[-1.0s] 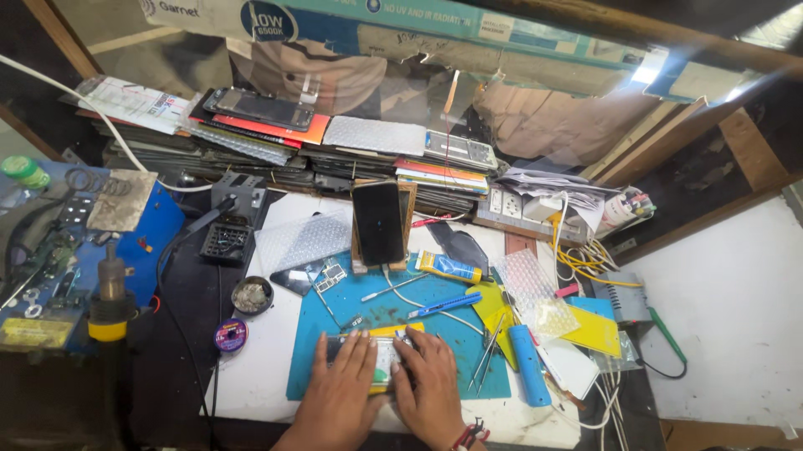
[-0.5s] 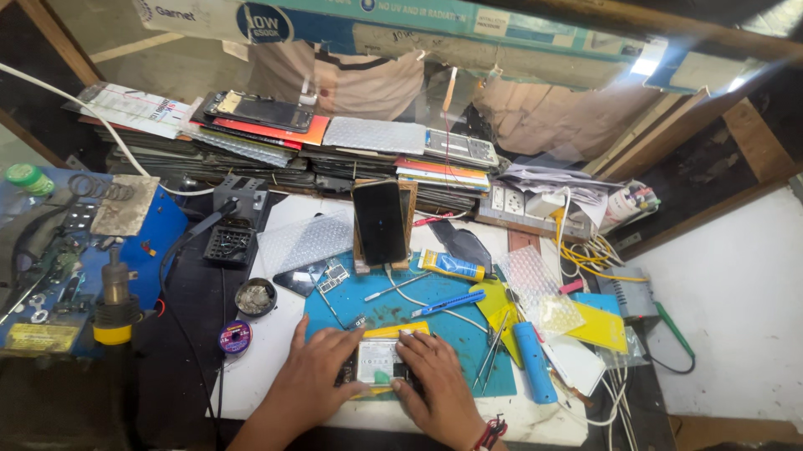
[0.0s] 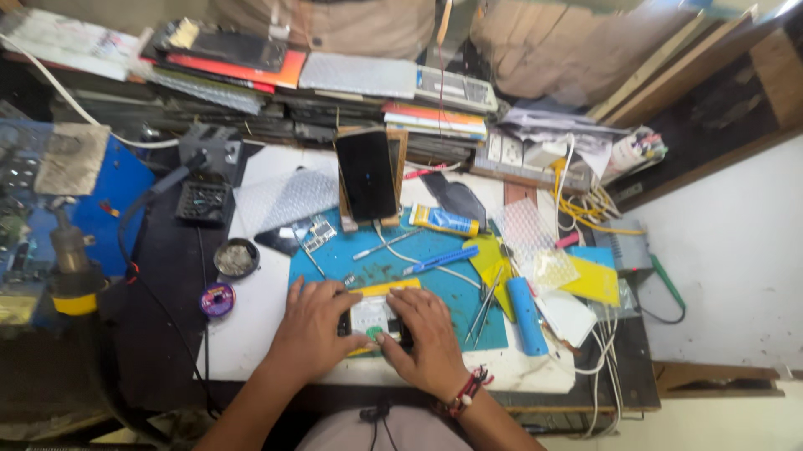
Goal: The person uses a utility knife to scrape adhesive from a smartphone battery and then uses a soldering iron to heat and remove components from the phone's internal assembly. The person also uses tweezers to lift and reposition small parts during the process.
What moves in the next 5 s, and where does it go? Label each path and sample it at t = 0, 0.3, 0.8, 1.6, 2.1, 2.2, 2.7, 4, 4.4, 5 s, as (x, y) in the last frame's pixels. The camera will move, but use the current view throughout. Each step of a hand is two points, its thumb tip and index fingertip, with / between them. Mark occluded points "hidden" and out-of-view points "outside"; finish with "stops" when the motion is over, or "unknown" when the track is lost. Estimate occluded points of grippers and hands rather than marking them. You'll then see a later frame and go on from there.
opened smartphone with exposed battery: (373, 318) (371, 319) (371, 319) (357, 327) stops
phone back cover, dark and iridescent purple: (454, 198) (454, 198) (454, 198) (454, 198) (452, 196) (454, 195) (495, 248) (441, 248) stops
left hand: (369, 345)/(362, 292) (368, 343)/(359, 299) (370, 337)/(367, 304) (396, 392)/(378, 384) (409, 404)/(381, 389) (409, 403)/(381, 387) (411, 407)/(383, 386) (397, 403)/(377, 376) (393, 411)/(373, 387) (395, 399)/(370, 358)
right hand: (382, 337)/(390, 297) (380, 330)/(389, 296) (387, 325)/(388, 298) (395, 318)/(390, 301) (457, 201)/(479, 183) (459, 205)/(480, 185) (495, 236)/(501, 226) (392, 346)/(381, 323) stops

